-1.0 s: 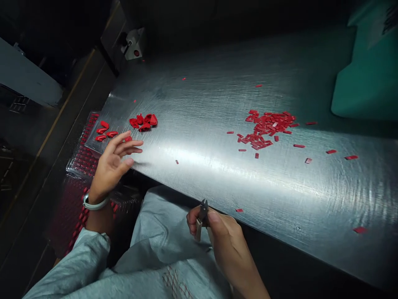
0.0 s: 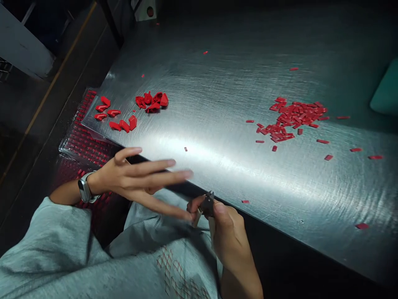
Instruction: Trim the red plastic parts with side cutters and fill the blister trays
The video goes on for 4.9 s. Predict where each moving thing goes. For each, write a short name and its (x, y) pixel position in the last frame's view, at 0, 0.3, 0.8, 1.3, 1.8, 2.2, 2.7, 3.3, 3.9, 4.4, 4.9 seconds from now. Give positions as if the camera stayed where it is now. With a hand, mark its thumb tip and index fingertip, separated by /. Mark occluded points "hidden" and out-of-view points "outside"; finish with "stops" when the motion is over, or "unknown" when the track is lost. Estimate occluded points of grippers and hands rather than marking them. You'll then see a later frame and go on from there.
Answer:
side cutters: (207, 205) (211, 206) (214, 207) (255, 198) (264, 216) (255, 208) (217, 213) (219, 216) (214, 209) (215, 205) (236, 215)
red plastic part: hidden (148, 100) (168, 131) (224, 197) (214, 196) (199, 184) (207, 208) (205, 218) (200, 212) (188, 191) (113, 124)
left hand: (153, 171)/(157, 161) (148, 118)/(152, 107) (165, 135)/(174, 124) (235, 206)/(234, 196) (208, 205)/(216, 192) (204, 195)/(206, 181) (202, 216)/(209, 197) (208, 230)/(204, 207) (205, 225)/(201, 203) (192, 198)/(188, 183) (116, 132)/(118, 114)
right hand: (213, 198)/(190, 219) (217, 199)/(194, 217) (223, 199)/(195, 217) (225, 194)/(213, 185) (216, 197)/(217, 197) (249, 209)/(210, 190) (218, 223)/(207, 192) (228, 220)/(207, 193) (231, 215)/(206, 198) (236, 198)/(204, 213) (255, 204)/(217, 220)

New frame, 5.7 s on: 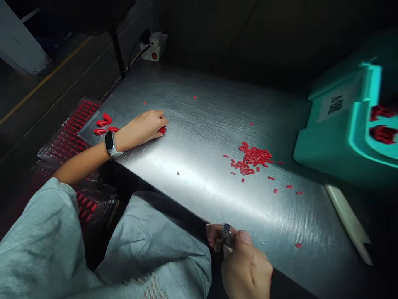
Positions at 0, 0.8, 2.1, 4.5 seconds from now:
side cutters: (226, 237) (237, 233) (241, 251) hidden
red plastic part: (162, 130) (241, 222) (248, 264) (115, 133)
left hand: (160, 132)/(164, 129) (231, 223)/(231, 212) (238, 266)/(225, 244) (121, 135)/(128, 129)
right hand: (239, 228)/(208, 242) (262, 226)/(204, 224) (266, 264)/(228, 235) unknown

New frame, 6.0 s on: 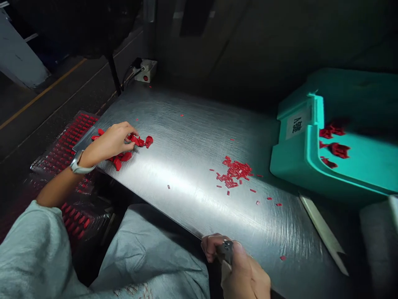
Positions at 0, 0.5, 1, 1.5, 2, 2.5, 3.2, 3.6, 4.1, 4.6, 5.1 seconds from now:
side cutters: (226, 251) (207, 250) (239, 276) (231, 271) (224, 265) (219, 260) (230, 256) (225, 252) (222, 254) (208, 256) (220, 271)
red plastic part: (132, 138) (209, 229) (254, 286) (241, 286) (231, 279) (222, 267) (148, 173) (123, 140) (126, 141) stops
red plastic part: (140, 142) (140, 142) (140, 142) (140, 142) (140, 142) (140, 142) (140, 142) (140, 142) (143, 141) (200, 246) (213, 258)
left hand: (133, 144)/(138, 138) (197, 229)/(190, 216) (230, 284)/(237, 256) outside/(238, 267) (223, 296)/(236, 262) (218, 281)/(224, 250) (149, 175)/(152, 168) (122, 141)/(128, 136) (148, 148)/(147, 145) (195, 254)/(208, 216) (203, 268)/(230, 230)
right hand: (232, 238)/(206, 255) (220, 245)/(192, 250) (253, 283)/(226, 258) (239, 274)/(222, 258) (240, 270)/(219, 254) (240, 268)/(210, 257) (247, 248)/(210, 259) (236, 243)/(207, 253) (234, 243)/(205, 257) (220, 253)/(196, 253) (230, 262)/(209, 267)

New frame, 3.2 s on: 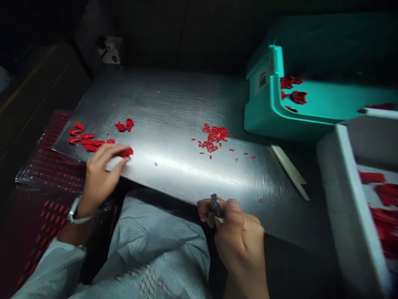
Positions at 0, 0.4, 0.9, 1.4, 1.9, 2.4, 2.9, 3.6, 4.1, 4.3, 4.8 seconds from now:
side cutters: (215, 208) (211, 207) (208, 208) (194, 212) (206, 222) (228, 228) (233, 225) (218, 210) (212, 212) (209, 211) (206, 208)
red plastic part: (126, 152) (102, 129) (103, 129) stops
red plastic part: (121, 126) (121, 126) (120, 124) (182, 204) (193, 210) (196, 212) (196, 208) (192, 209) (202, 211) stops
left hand: (131, 155)/(132, 148) (102, 131)/(107, 125) (128, 130)/(127, 128) (180, 213)/(188, 177) (188, 223)/(207, 183) (191, 225)/(222, 172) (192, 226)/(227, 171) (189, 215)/(198, 202) (200, 222)/(202, 206) (199, 223)/(207, 205) (199, 225)/(206, 206)
right hand: (226, 196)/(199, 216) (218, 196)/(197, 213) (215, 196)/(195, 216) (203, 207)/(184, 213) (213, 212)/(197, 222) (223, 245)/(198, 218) (193, 212)/(200, 220) (225, 207)/(191, 209) (227, 212)/(201, 206) (215, 208)/(198, 204) (219, 206)/(198, 202)

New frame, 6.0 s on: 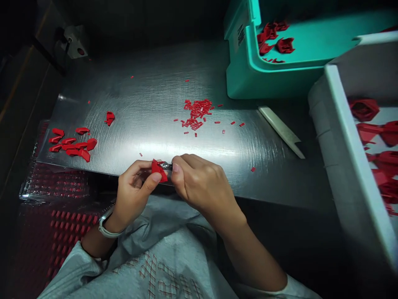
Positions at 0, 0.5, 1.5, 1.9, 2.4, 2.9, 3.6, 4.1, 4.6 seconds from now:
side cutters: (167, 167) (169, 169) (171, 165) (189, 160) (190, 162) (212, 181) (194, 209) (191, 200) (190, 191)
red plastic part: (159, 171) (161, 172) (167, 171) (145, 157) (84, 124) stops
red plastic part: (109, 118) (109, 118) (109, 118) (109, 118) (109, 118) (111, 113) (163, 214) (169, 207) (166, 193)
left hand: (164, 169)/(159, 169) (164, 175)/(162, 171) (167, 173)/(162, 170) (141, 158)/(140, 147) (89, 124)/(92, 118) (119, 119)/(119, 116) (161, 220)/(162, 194) (161, 209)/(169, 192) (165, 200)/(165, 190)
right hand: (175, 161)/(172, 172) (176, 161)/(174, 174) (181, 155)/(171, 170) (200, 146)/(191, 178) (195, 151)/(198, 181) (206, 179)/(193, 176) (198, 200)/(194, 213) (185, 187)/(189, 199) (190, 175)/(185, 191)

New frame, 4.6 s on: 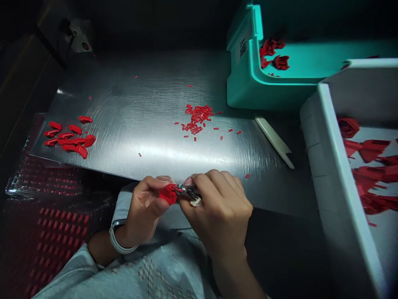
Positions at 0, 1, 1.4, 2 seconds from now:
side cutters: (188, 193) (185, 185) (184, 182) (179, 177)
red plastic part: (168, 194) (169, 184) (169, 182) (165, 174)
left hand: (165, 200)/(165, 191) (166, 196)/(162, 186) (168, 192)/(161, 184) (164, 181)/(161, 177)
right hand: (189, 177)/(183, 192) (189, 174)/(181, 183) (190, 170)/(185, 183) (182, 171)/(178, 183)

